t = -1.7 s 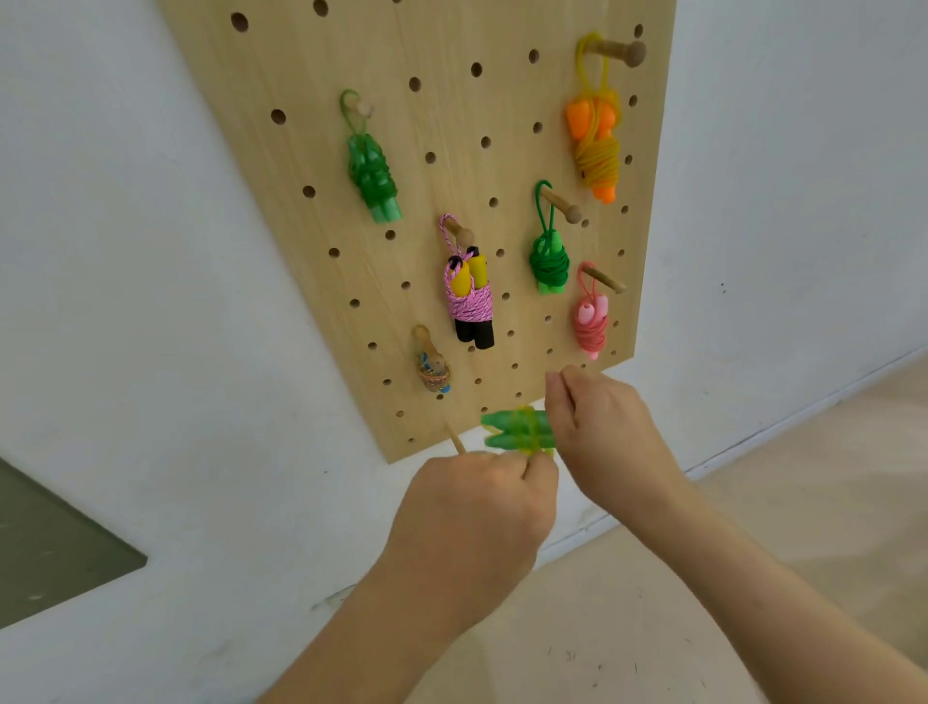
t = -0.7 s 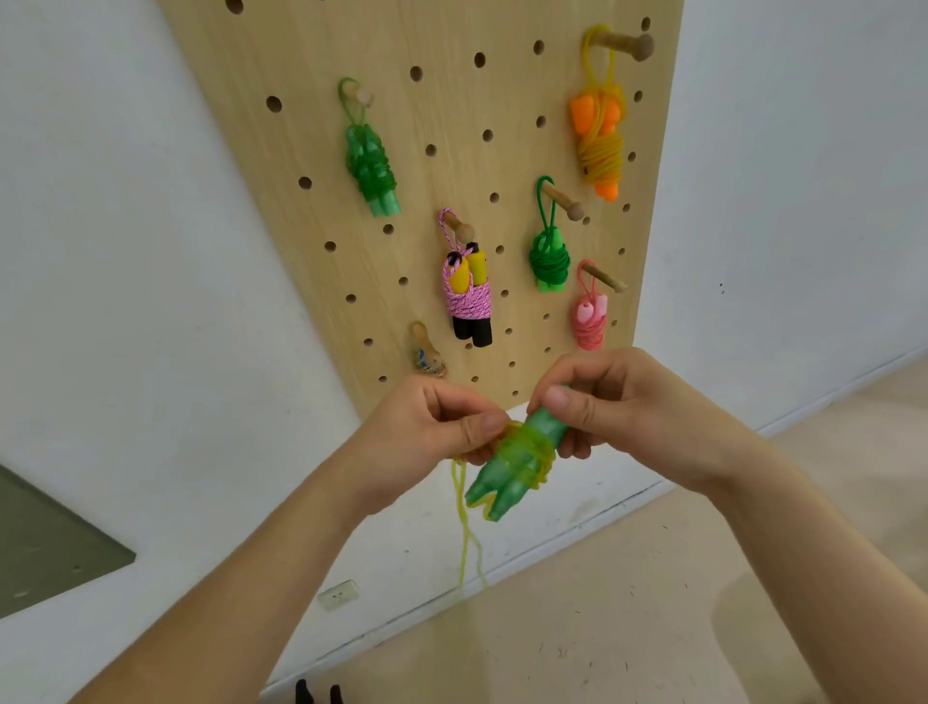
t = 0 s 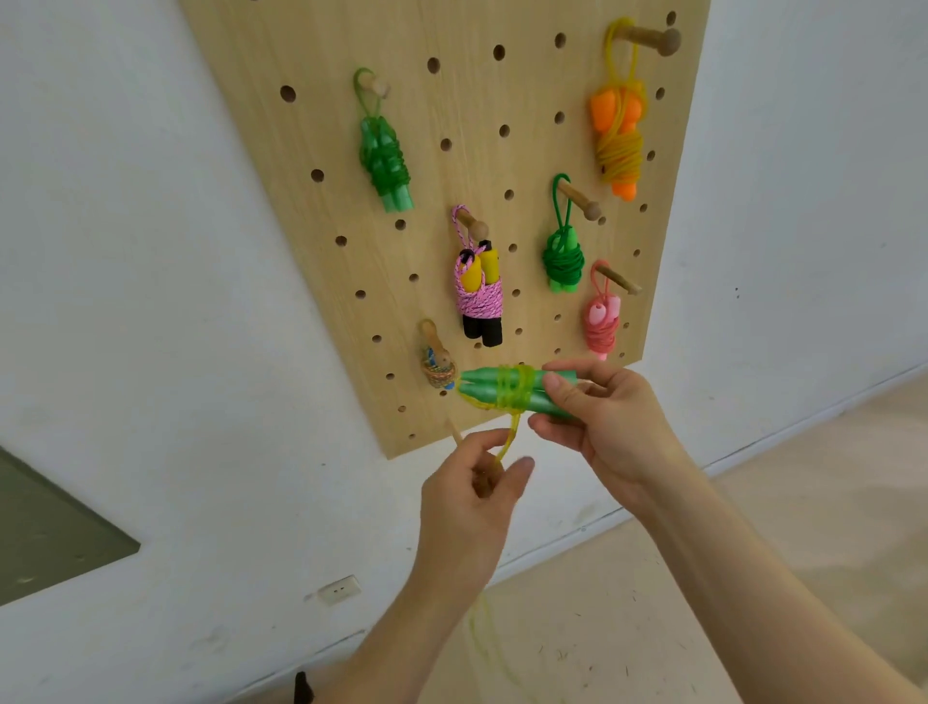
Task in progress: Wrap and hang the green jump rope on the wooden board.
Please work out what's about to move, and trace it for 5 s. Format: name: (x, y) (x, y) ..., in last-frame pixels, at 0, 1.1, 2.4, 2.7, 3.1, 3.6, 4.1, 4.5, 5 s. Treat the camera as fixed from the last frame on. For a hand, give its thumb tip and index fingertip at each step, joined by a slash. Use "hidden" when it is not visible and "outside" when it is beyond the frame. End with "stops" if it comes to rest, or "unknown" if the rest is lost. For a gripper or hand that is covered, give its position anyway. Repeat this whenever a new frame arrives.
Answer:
green jump rope: (513, 389) (506, 493) (519, 502) (505, 442) (499, 447) (487, 514) (490, 492) (473, 426) (485, 440)
left hand: (517, 452)/(516, 441) (511, 455)/(504, 446) (532, 454)/(531, 453) (523, 451)/(535, 451) (521, 545)/(511, 528) (512, 470)/(488, 481) (497, 436)/(489, 455) (484, 457)/(496, 476) (483, 486)/(483, 474)
right hand: (543, 381)/(542, 375) (511, 455)/(490, 433) (553, 459)/(532, 460) (541, 431)/(532, 419) (524, 440)/(532, 427) (508, 463)/(487, 448) (523, 437)/(490, 426) (505, 421)/(495, 400) (521, 429)/(510, 407)

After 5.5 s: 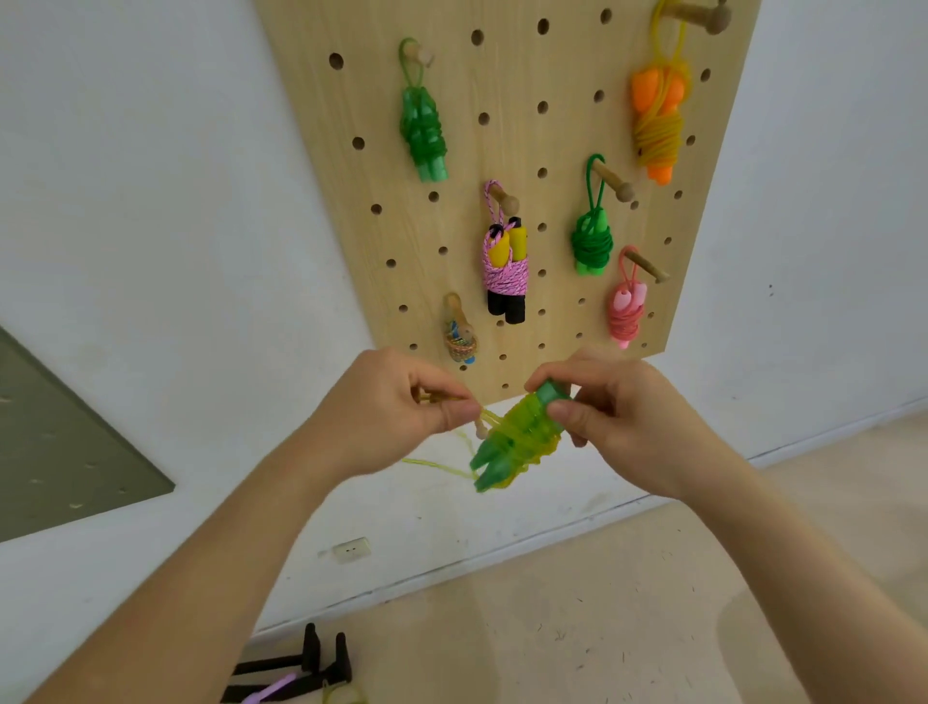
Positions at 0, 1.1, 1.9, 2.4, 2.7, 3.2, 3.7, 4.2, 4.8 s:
green jump rope: (521, 437) (393, 354) (331, 405) (311, 412) (334, 394) (344, 418) (360, 415) (327, 421) (377, 405)
left hand: (480, 404)/(486, 406) (385, 395)/(398, 404) (325, 400)/(335, 394) (314, 401)/(322, 389) (334, 416)/(343, 388) (294, 400)/(340, 391) (296, 452)/(295, 453) (329, 411)/(322, 394) (346, 436)/(363, 405)
right hand: (550, 403)/(526, 393) (406, 330)/(415, 326) (338, 391)/(340, 375) (319, 395)/(322, 380) (343, 399)/(336, 385) (338, 384)/(325, 381) (344, 424)/(348, 421) (290, 420)/(302, 420) (384, 376)/(364, 365)

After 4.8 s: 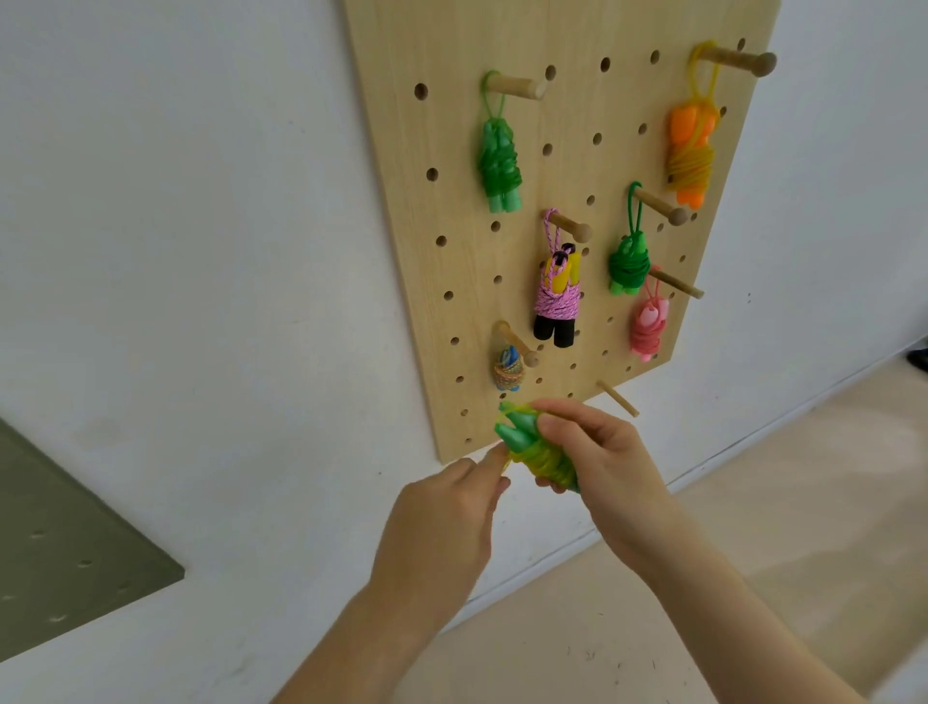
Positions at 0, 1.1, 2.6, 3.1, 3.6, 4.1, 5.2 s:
green jump rope: (539, 451) (547, 456) (543, 468) (544, 465) (554, 481) (534, 482) (528, 495)
left hand: (507, 490)/(517, 453) (448, 534)/(456, 512) (512, 471)/(511, 458) (518, 496)/(518, 475) (504, 473)/(524, 436) (505, 467)/(505, 462) (497, 494)/(502, 480)
right hand: (542, 419)/(521, 410) (524, 473)/(514, 433) (519, 484)/(510, 469) (521, 478)/(516, 479) (536, 461)/(511, 458) (519, 469)/(500, 456) (507, 488)/(494, 495)

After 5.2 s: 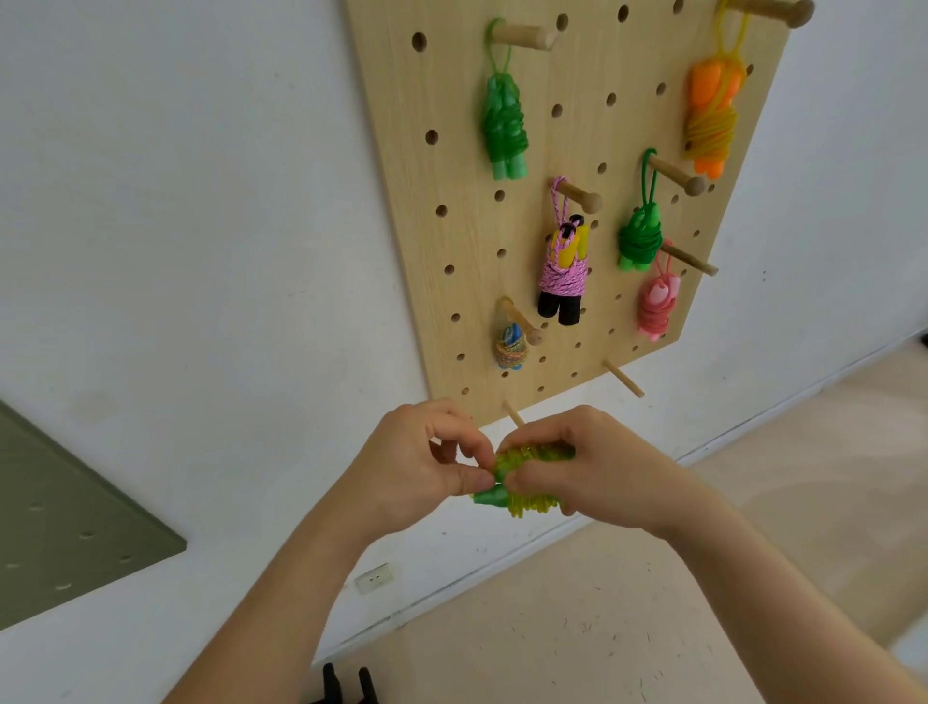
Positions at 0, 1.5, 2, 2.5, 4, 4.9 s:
green jump rope: (526, 479) (486, 507) (610, 539) (678, 427) (610, 390) (602, 388)
left hand: (494, 477)/(499, 463) (514, 414)/(516, 406) (558, 460)/(557, 464) (659, 333)/(674, 340) (608, 368)/(616, 363) (597, 389)/(608, 384)
right hand: (504, 472)/(491, 479) (494, 466)/(466, 436) (564, 449)/(568, 484) (661, 347)/(651, 370) (634, 377)/(625, 370) (621, 377)/(605, 376)

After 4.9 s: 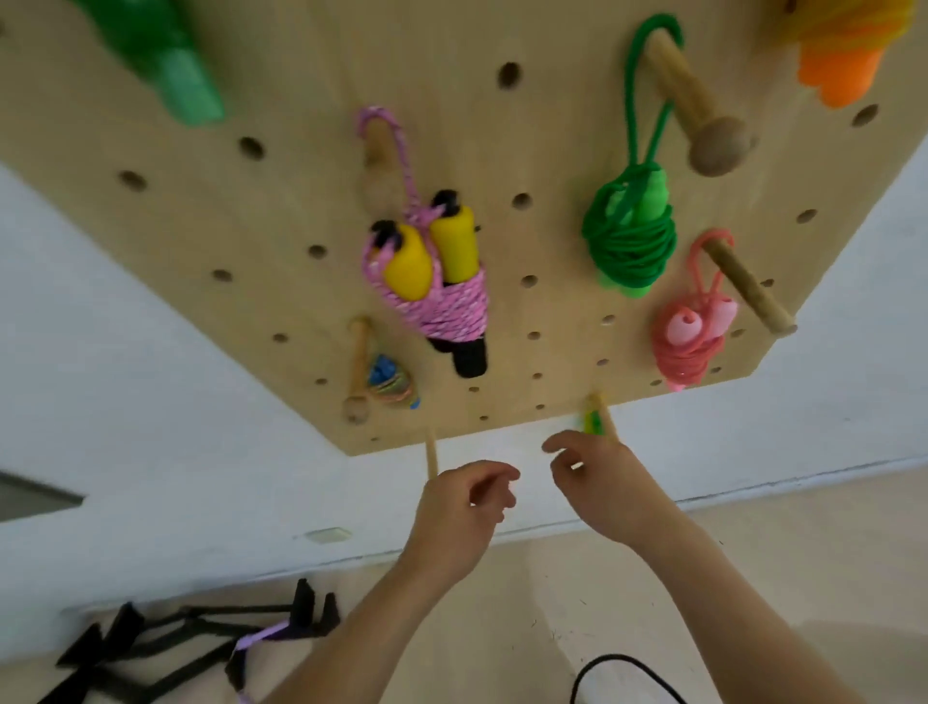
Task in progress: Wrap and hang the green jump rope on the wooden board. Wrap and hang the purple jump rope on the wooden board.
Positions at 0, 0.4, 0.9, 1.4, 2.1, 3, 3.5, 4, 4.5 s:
purple-handled jump rope: (255, 653) (255, 653) (255, 653) (255, 653) outside outside outside outside outside
left hand: (500, 481)/(523, 478) outside outside outside outside outside unknown
right hand: (563, 461)/(542, 448) (243, 681)/(232, 669) outside outside outside outside unknown

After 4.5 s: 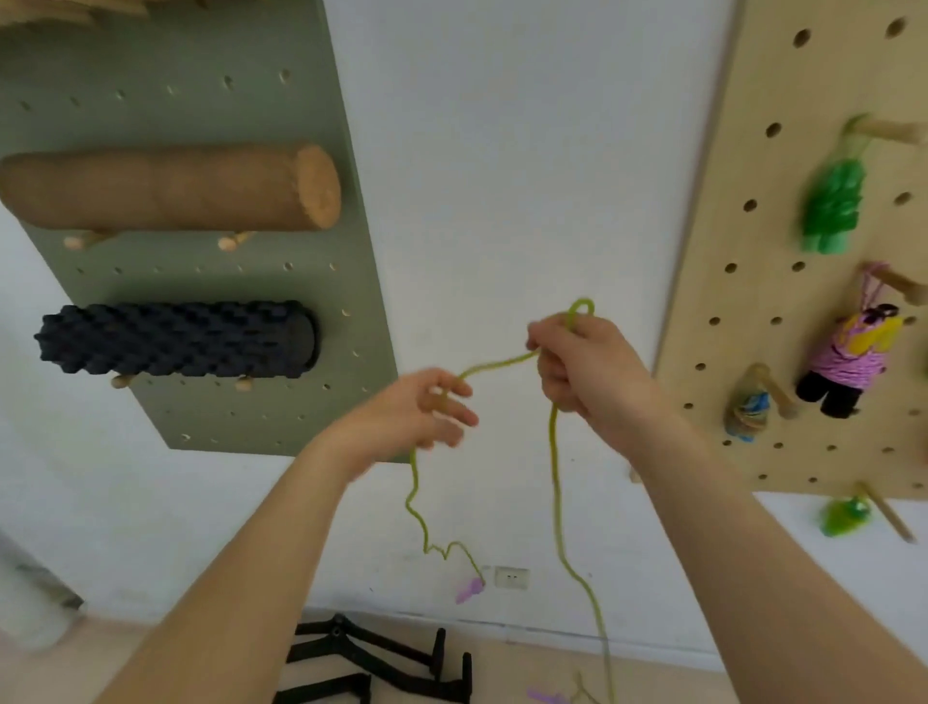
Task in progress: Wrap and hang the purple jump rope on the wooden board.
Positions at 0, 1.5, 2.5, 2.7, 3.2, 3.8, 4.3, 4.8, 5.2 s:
purple-handled jump rope: (554, 450) (486, 487) (470, 535) (495, 551) (455, 554) (497, 503) (522, 481) (512, 492) (484, 494)
left hand: (460, 438)/(474, 402) (432, 364)/(446, 384) (456, 414)/(479, 444) (457, 391)/(482, 430) (413, 364)/(418, 392) (464, 417)/(474, 414) (476, 406)/(481, 413) (492, 367)/(489, 410) (440, 393)/(461, 436)
right hand: (532, 326)/(534, 346) (462, 480)/(443, 500) (450, 504)/(436, 500) (468, 502)/(455, 499) (441, 527)/(421, 524) (463, 474)/(428, 469) (488, 449)/(466, 458) (476, 478)/(460, 472) (463, 505)/(460, 521)

